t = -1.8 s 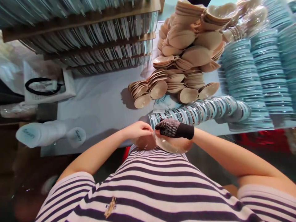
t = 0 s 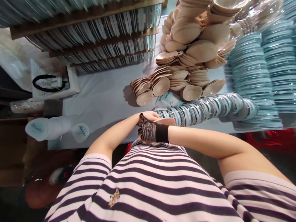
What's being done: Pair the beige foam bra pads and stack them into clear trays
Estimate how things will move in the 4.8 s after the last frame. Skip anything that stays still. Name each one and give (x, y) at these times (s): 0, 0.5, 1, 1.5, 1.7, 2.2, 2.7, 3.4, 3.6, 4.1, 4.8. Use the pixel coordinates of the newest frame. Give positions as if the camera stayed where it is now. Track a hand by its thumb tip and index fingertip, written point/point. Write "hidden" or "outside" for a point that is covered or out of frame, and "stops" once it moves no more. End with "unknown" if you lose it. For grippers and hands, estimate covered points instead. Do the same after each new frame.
beige foam bra pad: (150, 128) (150, 132) (149, 122) (146, 117) (145, 117) (149, 116) (157, 121) (152, 138) (158, 137) (172, 135) (176, 138)
beige foam bra pad: hidden (168, 114) (151, 121) (146, 116) (145, 117) (150, 115) (158, 118) (153, 136) (159, 136) (173, 134) (178, 136)
small printed label card: hidden hidden hidden hidden hidden (152, 101) (158, 103) (159, 123) (178, 132) (174, 136) hidden
left hand: (157, 119)/(157, 121) (150, 126)/(156, 116) (152, 112)/(154, 115) (147, 115)/(146, 114) (146, 113)/(145, 111) (148, 111)/(149, 107) (156, 114)/(157, 112) (153, 131)/(154, 126) (161, 135)/(161, 127) (176, 133)/(172, 124) (157, 130)/(159, 126)

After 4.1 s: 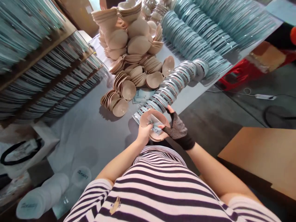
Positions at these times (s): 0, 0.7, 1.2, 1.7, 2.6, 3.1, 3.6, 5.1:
beige foam bra pad: (154, 125) (162, 125) (155, 136) (146, 130) hidden hidden hidden hidden
beige foam bra pad: (154, 124) (163, 123) (156, 134) (147, 129) hidden hidden hidden hidden
stack of clear trays filled with pads: (153, 106) (153, 106) (153, 106) (153, 106) (153, 106) (153, 106) (158, 108) (166, 115)
left hand: (156, 122)/(151, 116) (145, 128)/(145, 125) (147, 131)/(144, 130) (148, 135)/(145, 131) (146, 132)/(147, 127) (146, 129)/(148, 122) (148, 123)/(145, 111) (159, 97)/(159, 99)
right hand: (156, 123)/(157, 110) (168, 127)/(168, 122) (157, 138)/(159, 131) (150, 132)/(149, 125) (151, 128)/(150, 126) (150, 127)/(149, 127) (164, 102)/(167, 96) unknown

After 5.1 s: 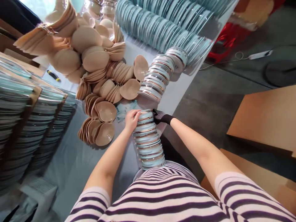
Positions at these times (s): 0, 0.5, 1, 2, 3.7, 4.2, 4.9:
stack of clear trays filled with pads: (149, 139) (148, 139) (148, 138) (149, 137) (147, 135) (145, 135) (138, 133)
left hand: (140, 112)/(142, 112) (142, 113)/(142, 113) (140, 112)/(142, 111) (141, 115)/(141, 109) (138, 117)/(137, 110) (136, 119)/(134, 111) (129, 126)/(122, 116)

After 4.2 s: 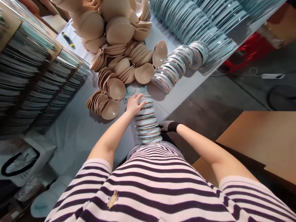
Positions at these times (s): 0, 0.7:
stack of clear trays filled with pads: (147, 120) (139, 119)
left hand: (144, 101)/(143, 95) (137, 106)/(132, 96)
right hand: (160, 131)/(159, 131) (134, 132)/(135, 130)

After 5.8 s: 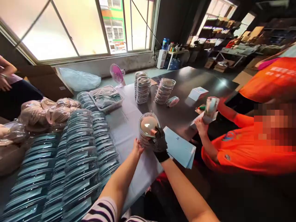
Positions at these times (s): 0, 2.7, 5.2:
stack of clear trays filled with pads: (149, 129) (148, 100) outside
left hand: (140, 136)/(144, 135) (69, 182)/(79, 164) outside
right hand: (148, 136)/(151, 130) (142, 122)/(146, 114) outside

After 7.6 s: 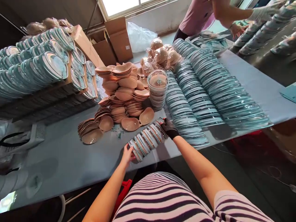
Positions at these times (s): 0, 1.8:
stack of clear trays filled with pads: (147, 141) (153, 144)
left hand: (132, 145)/(128, 144) (159, 127)/(157, 130)

